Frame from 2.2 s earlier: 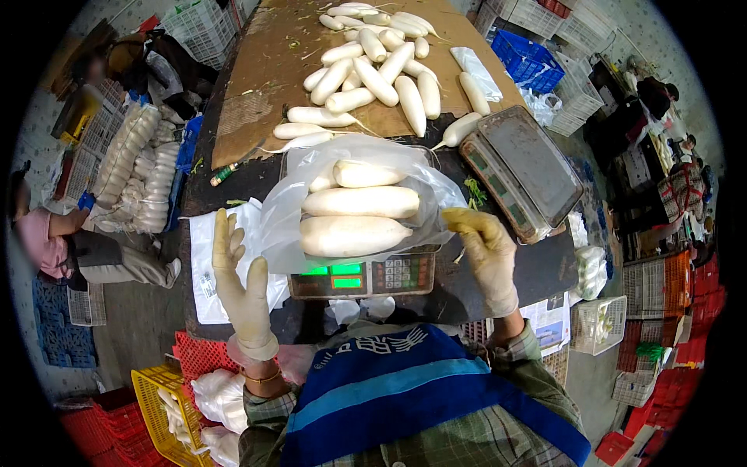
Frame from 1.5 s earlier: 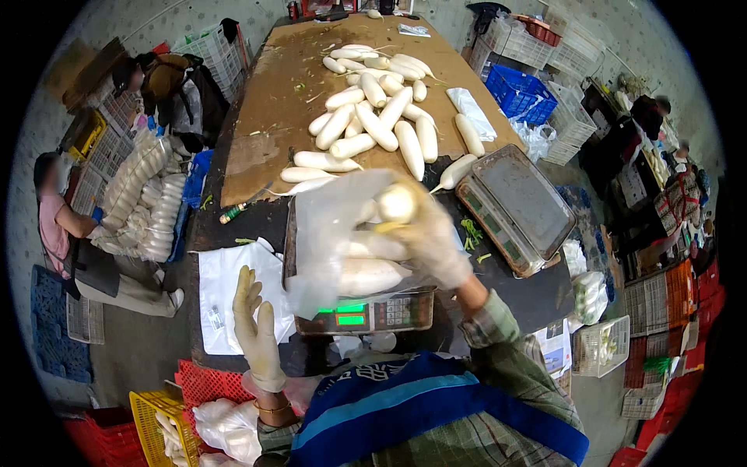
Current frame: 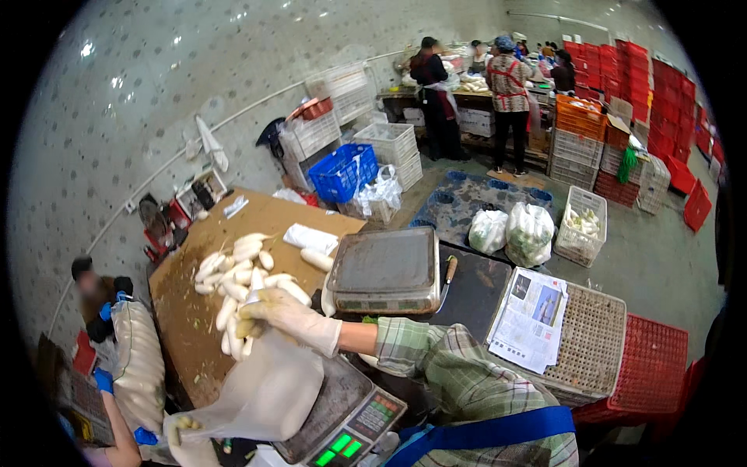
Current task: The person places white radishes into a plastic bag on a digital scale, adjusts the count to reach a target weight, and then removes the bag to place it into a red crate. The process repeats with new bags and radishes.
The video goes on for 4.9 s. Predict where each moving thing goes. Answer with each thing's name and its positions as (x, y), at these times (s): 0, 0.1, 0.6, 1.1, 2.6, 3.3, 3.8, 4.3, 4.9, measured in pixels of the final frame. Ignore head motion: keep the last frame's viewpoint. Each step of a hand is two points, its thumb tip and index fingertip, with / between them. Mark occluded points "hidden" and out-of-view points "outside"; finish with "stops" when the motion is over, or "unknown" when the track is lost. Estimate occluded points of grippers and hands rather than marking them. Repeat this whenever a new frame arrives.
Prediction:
translucent plastic bag: (266, 391) (265, 396) (285, 411) (296, 413) (277, 420) (284, 424) (291, 413) (283, 420) outside
left hand: (167, 421)/(182, 416) (180, 428)/(174, 416) (214, 420)/(229, 414) (227, 424)/(252, 421) (260, 435)/(274, 421) (293, 436)/(311, 447) (230, 423)/(245, 412) (283, 416)/(265, 412) outside
right hand: (242, 311)/(235, 320) (235, 325)/(229, 335) (246, 402)/(239, 405) (290, 427)/(289, 417) (273, 413)/(259, 402) (295, 424)/(274, 422) (317, 408)/(308, 406) (309, 422)/(300, 419) outside

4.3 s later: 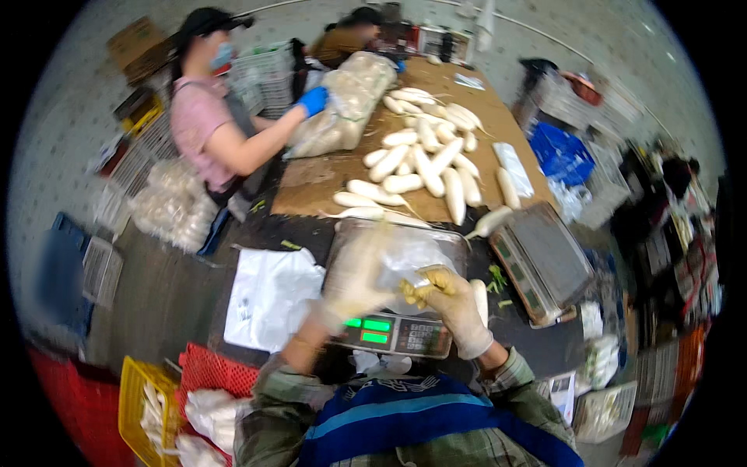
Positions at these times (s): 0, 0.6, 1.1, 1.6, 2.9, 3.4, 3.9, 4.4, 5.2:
translucent plastic bag: (403, 266) (259, 396) outside outside hidden hidden hidden hidden hidden
translucent plastic bag: hidden hidden hidden hidden (331, 275) (375, 244) (379, 268) (403, 279) (393, 248)
left hand: (398, 260)/(389, 240) (271, 392)/(264, 383) outside outside (334, 334)/(333, 318) (313, 315)/(307, 295) (325, 268)/(345, 269) (363, 283)/(362, 289) (311, 287)/(272, 252)
right hand: (415, 291)/(410, 280) (317, 321)/(307, 305) (274, 388)/(279, 392) (273, 375)/(272, 379) (321, 318)/(317, 313) (399, 264)/(390, 246) (424, 253)/(418, 245) (419, 281)/(403, 290) (462, 243)/(455, 244)

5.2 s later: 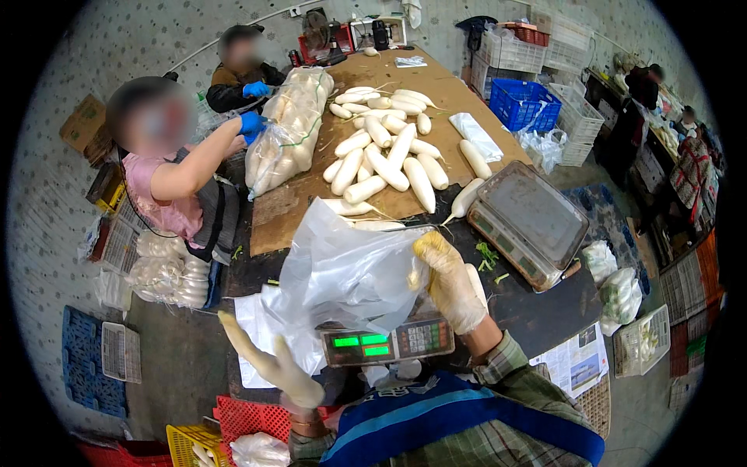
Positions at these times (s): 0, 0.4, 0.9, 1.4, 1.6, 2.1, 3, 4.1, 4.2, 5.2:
translucent plastic bag: (350, 271) (351, 269) (371, 291) (373, 283) (378, 279) (365, 268) (373, 283) (385, 281) (380, 280) (377, 275)
white radish: (419, 184) (419, 184) (419, 184) (419, 184) (419, 173) (358, 275) (354, 201) stops
white radish: (365, 189) (365, 189) (365, 189) (365, 189) (365, 189) (365, 189) (362, 190) (385, 293) stops
white radish: (388, 168) (388, 168) (388, 168) (388, 168) (388, 168) (388, 168) (388, 168) (388, 168) (371, 183) (364, 282)
left hand: (284, 332)/(239, 311) (305, 293)/(299, 283) (328, 317)/(334, 293) (319, 307)/(323, 286) (326, 302)/(329, 279) (305, 291)/(310, 265) (323, 300)/(323, 280) (342, 300)/(340, 283) (341, 301)/(338, 283) (330, 297)/(330, 275)
right hand: (419, 244)/(414, 246) (406, 214)/(410, 190) (380, 300)/(366, 295) (416, 199)/(426, 182) (428, 174)/(423, 176) (374, 304)/(362, 261) (354, 200)/(357, 185) (386, 196)/(397, 179) (380, 207)/(389, 179) (364, 265)/(353, 252)

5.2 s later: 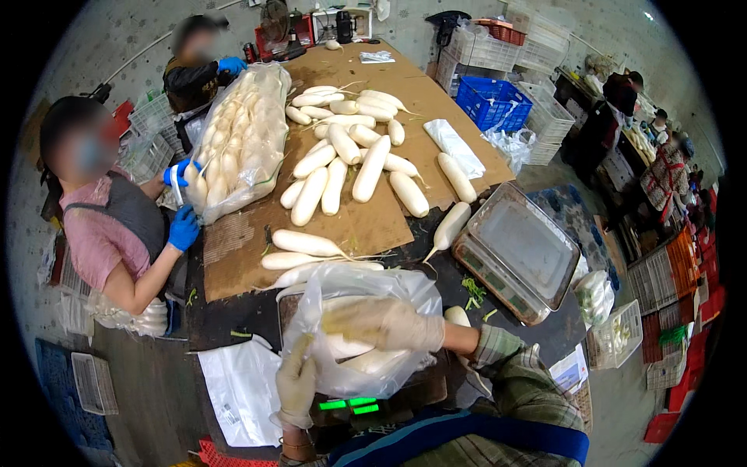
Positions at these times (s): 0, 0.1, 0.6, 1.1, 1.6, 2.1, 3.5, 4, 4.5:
translucent plastic bag: (360, 329) (360, 331) (360, 332) (357, 338) (356, 336) (351, 325) (366, 401) (352, 359) (359, 373)
white radish: (409, 194) (409, 194) (399, 209) (343, 345) (358, 355) (358, 355) hidden hidden hidden
left hand: (310, 362)/(306, 337) (314, 359)/(309, 336) (304, 362)/(300, 338) (298, 384)/(289, 346) (265, 402)/(237, 371) (309, 359)/(276, 342) (368, 383)/(410, 377) (278, 325)/(301, 326) (305, 320)/(323, 318)
right hand: (351, 336)/(335, 320) (371, 272)/(363, 257) (406, 210)/(404, 211) (378, 339)/(350, 317) (454, 314)/(441, 294) (429, 283)/(436, 255) (385, 372)/(360, 358) (414, 358)/(402, 353) (391, 366)/(393, 364)

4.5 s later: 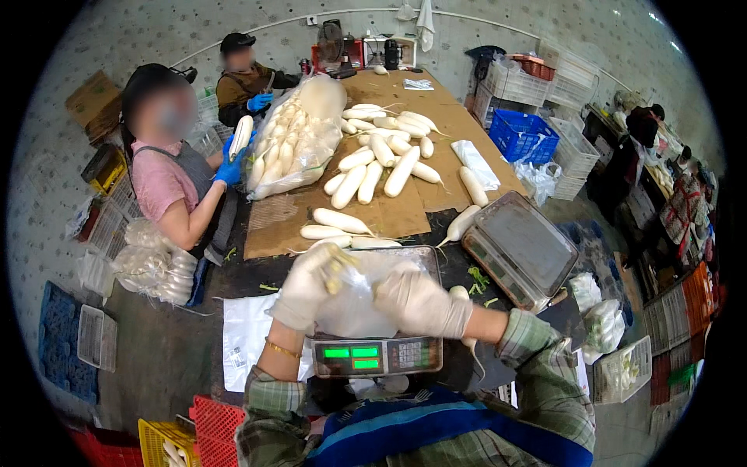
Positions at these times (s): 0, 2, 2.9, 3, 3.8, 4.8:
translucent plastic bag: (364, 298) (300, 412) outside outside hidden hidden
translucent plastic bag: hidden hidden hidden hidden (320, 316) (345, 322)
left hand: (331, 247)/(345, 251) (305, 348)/(298, 326) outside (234, 444)/(224, 444) (319, 377)/(321, 364) (299, 327)/(315, 321)
right hand: (393, 305)/(394, 300) (356, 362)/(347, 338) (292, 408)/(281, 404) (298, 421)/(285, 416) (326, 372)/(326, 352) (385, 282)/(378, 274)

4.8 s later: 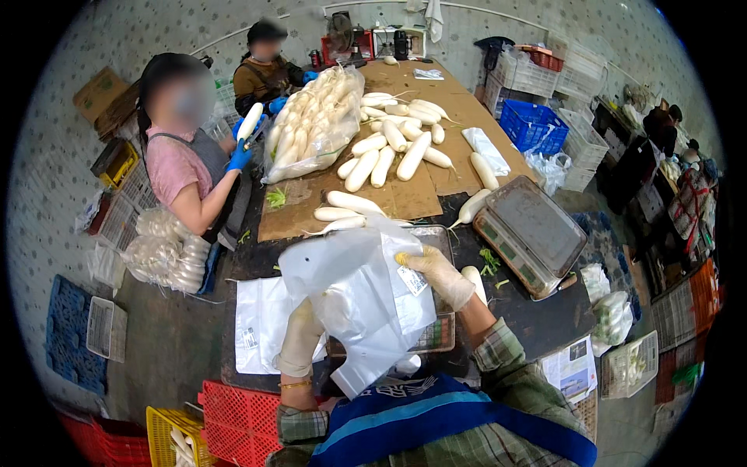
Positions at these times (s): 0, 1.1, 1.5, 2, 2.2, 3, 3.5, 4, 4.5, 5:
translucent plastic bag: (360, 298) (378, 268) (370, 266) (356, 273) (365, 273) (372, 270) (386, 273) (382, 275) (384, 261) (385, 270)
white radish: (473, 285) (473, 285) (473, 285) (473, 285) (471, 287) (371, 277) (378, 251) stops
white radish: (413, 155) (413, 155) (413, 155) (413, 155) (413, 155) (413, 155) (413, 155) (418, 154) (376, 221) (371, 260)
left hand: (314, 302)/(329, 297) (308, 307)/(291, 292) (346, 292)/(340, 287) (305, 290)/(306, 266) (322, 281)/(326, 251) (303, 281)/(303, 261) (345, 289)/(345, 276) (339, 290)/(339, 277) (320, 272)/(321, 248) (347, 275)/(347, 256)
right hand: (399, 258)/(392, 251) (448, 239)/(437, 233) (414, 254)/(407, 239) (467, 295)/(489, 275) (465, 301)/(485, 284) (385, 292)/(370, 257) (412, 192)/(413, 189) (402, 164)/(419, 162) (385, 265)/(379, 203) (395, 257)/(384, 246)

